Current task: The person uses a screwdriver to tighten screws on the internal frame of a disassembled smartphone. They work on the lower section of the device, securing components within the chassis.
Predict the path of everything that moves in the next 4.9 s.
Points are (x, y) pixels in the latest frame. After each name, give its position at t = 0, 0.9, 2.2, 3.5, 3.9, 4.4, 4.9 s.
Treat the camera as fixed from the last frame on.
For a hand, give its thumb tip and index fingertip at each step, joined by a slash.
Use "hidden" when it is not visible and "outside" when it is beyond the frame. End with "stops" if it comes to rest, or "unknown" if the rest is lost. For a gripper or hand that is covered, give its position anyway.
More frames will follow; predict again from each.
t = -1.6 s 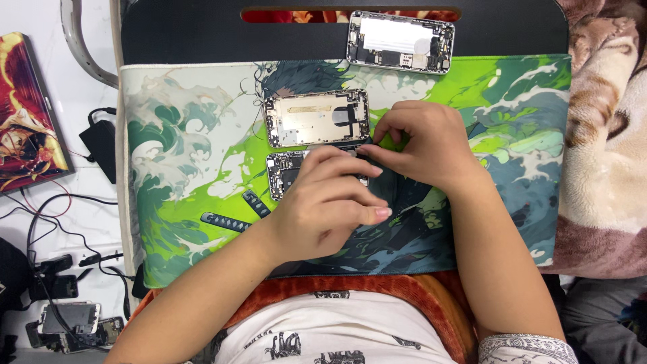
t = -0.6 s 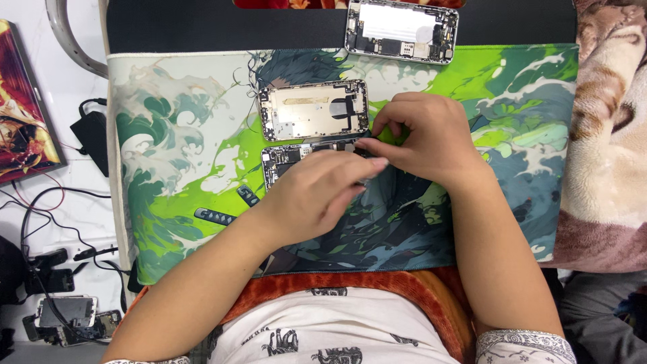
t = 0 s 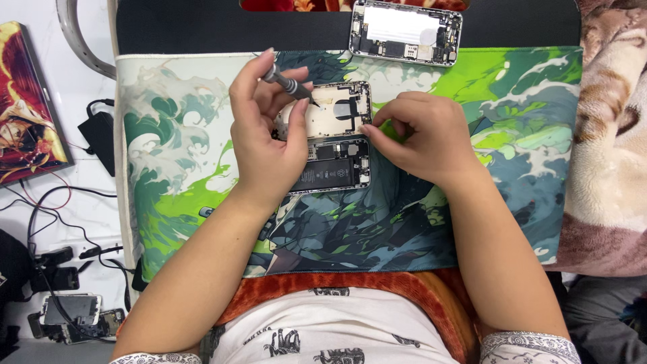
small silver precision screwdriver: (292, 87) (296, 102) (331, 127) (322, 124) (327, 128) stops
left hand: (302, 103)/(270, 63) (308, 116)/(284, 80) (341, 141)/(327, 104) (334, 139)/(308, 100) (339, 140)/(315, 105) stops
right hand: (367, 129)/(380, 126) (364, 131)/(367, 126) (350, 145)/(350, 136) stops

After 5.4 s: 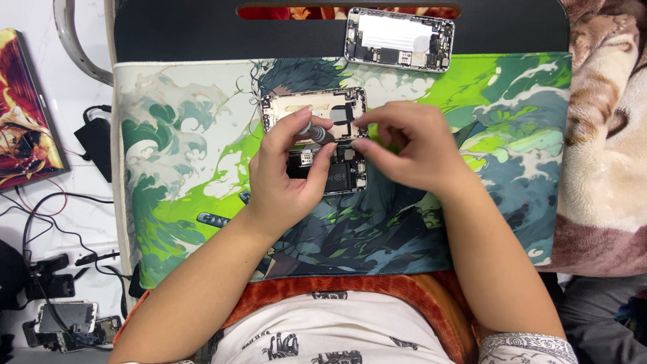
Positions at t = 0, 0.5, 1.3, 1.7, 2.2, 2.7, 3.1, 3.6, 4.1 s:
small silver precision screwdriver: (317, 133) (347, 151) hidden hidden hidden hidden hidden hidden (293, 104)
left hand: (332, 147)/(306, 111) (357, 166)/(349, 128) (368, 183)/(369, 170) (360, 174)/(364, 179) (368, 176)/(365, 180) (376, 191)/(364, 195) (371, 191)/(373, 190) (364, 185)/(376, 185) (304, 119)/(284, 73)
right hand: (358, 146)/(360, 127) (364, 146)/(383, 137) (369, 143)/(382, 137) (368, 142)/(382, 135) (369, 143)/(382, 137) (368, 144)/(382, 138) (366, 145)/(383, 139) (369, 144)/(382, 139) (362, 140)/(379, 136)

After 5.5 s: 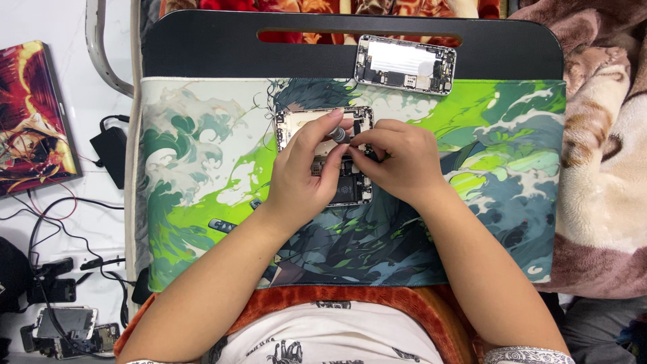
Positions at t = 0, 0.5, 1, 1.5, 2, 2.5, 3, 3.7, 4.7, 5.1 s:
small silver precision screwdriver: (339, 134) (340, 136) (335, 134) (312, 136) (309, 146) (312, 144) hidden hidden hidden hidden
left hand: (343, 148)/(339, 112) (345, 149)/(338, 112) (343, 147)/(330, 109) (325, 151)/(304, 112) (318, 156)/(302, 119) (322, 156)/(308, 122) (336, 172)/(334, 170) (327, 170)/(330, 168) (327, 167)/(326, 160) (324, 186)/(347, 164)
right hand: (354, 152)/(356, 143) (354, 152)/(356, 144) (355, 154)/(358, 146) (364, 153)/(371, 141) (366, 162)/(387, 157) (366, 164)/(387, 159) (367, 162)/(387, 157) (366, 163)/(386, 158) (365, 164)/(392, 159) (365, 163)/(392, 158)

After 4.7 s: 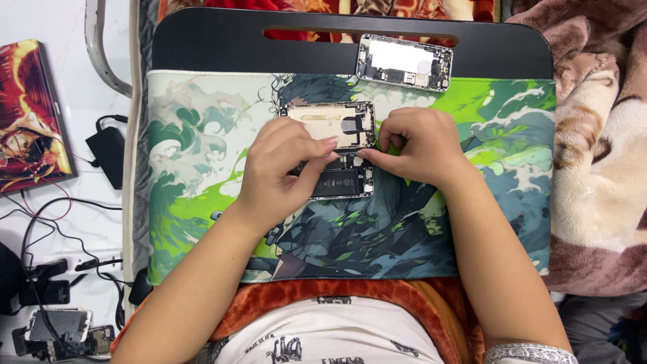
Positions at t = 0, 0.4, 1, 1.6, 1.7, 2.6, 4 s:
small silver precision screwdriver: hidden hidden (385, 149) (293, 124) (299, 125) (329, 130) (334, 141)
left hand: (331, 155)/(331, 147) (328, 174)/(352, 150) (355, 163)/(381, 139) (302, 134)/(294, 112) (307, 139)/(295, 107) (337, 145)/(324, 104) (339, 155)/(337, 126)
right hand: (365, 156)/(392, 150) (366, 154)/(391, 150) (374, 154)/(382, 142) (363, 157)/(384, 148) (364, 158)/(385, 149) (368, 157)/(373, 149) (359, 159)/(354, 151)

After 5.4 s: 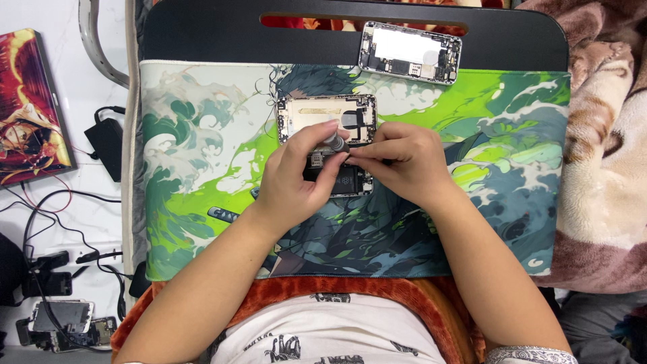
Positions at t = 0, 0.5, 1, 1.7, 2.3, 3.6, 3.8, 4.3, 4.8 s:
small silver precision screwdriver: (336, 143) (331, 143) (343, 147) hidden hidden (340, 145) (335, 146) (354, 148) (365, 153)
left hand: (344, 156)/(332, 124) (340, 157)/(327, 127) (348, 161)/(344, 128) (345, 184)/(374, 159) (355, 173)/(366, 146) (348, 160)/(330, 124) (345, 161)/(323, 124) (362, 166)/(352, 128) (370, 167)/(374, 133)
right hand: (357, 162)/(356, 152) (379, 148)/(378, 140) (377, 153)/(376, 148) (377, 156)/(379, 149) (372, 157)/(377, 151) (362, 165)/(361, 155) (366, 162)/(371, 156) (379, 153)/(384, 147) (378, 157)/(386, 151)

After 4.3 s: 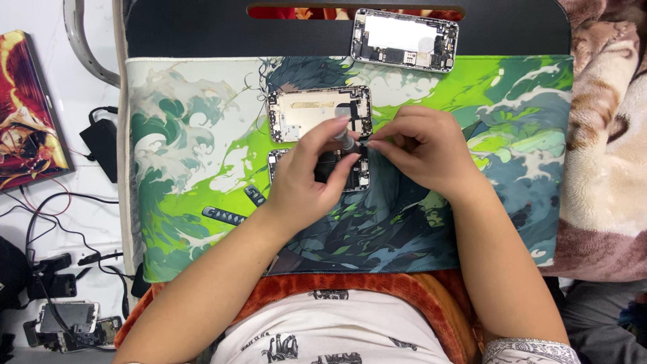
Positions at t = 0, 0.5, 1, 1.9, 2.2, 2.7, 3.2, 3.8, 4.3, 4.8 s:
small silver precision screwdriver: (346, 141) (357, 145) hidden hidden hidden hidden (359, 152) stops
left hand: (356, 159)/(342, 119) (364, 160)/(364, 124) (346, 191)/(391, 165) (363, 168)/(386, 152) (369, 167)/(384, 148) (367, 165)/(375, 143) (363, 162)/(362, 138) stops

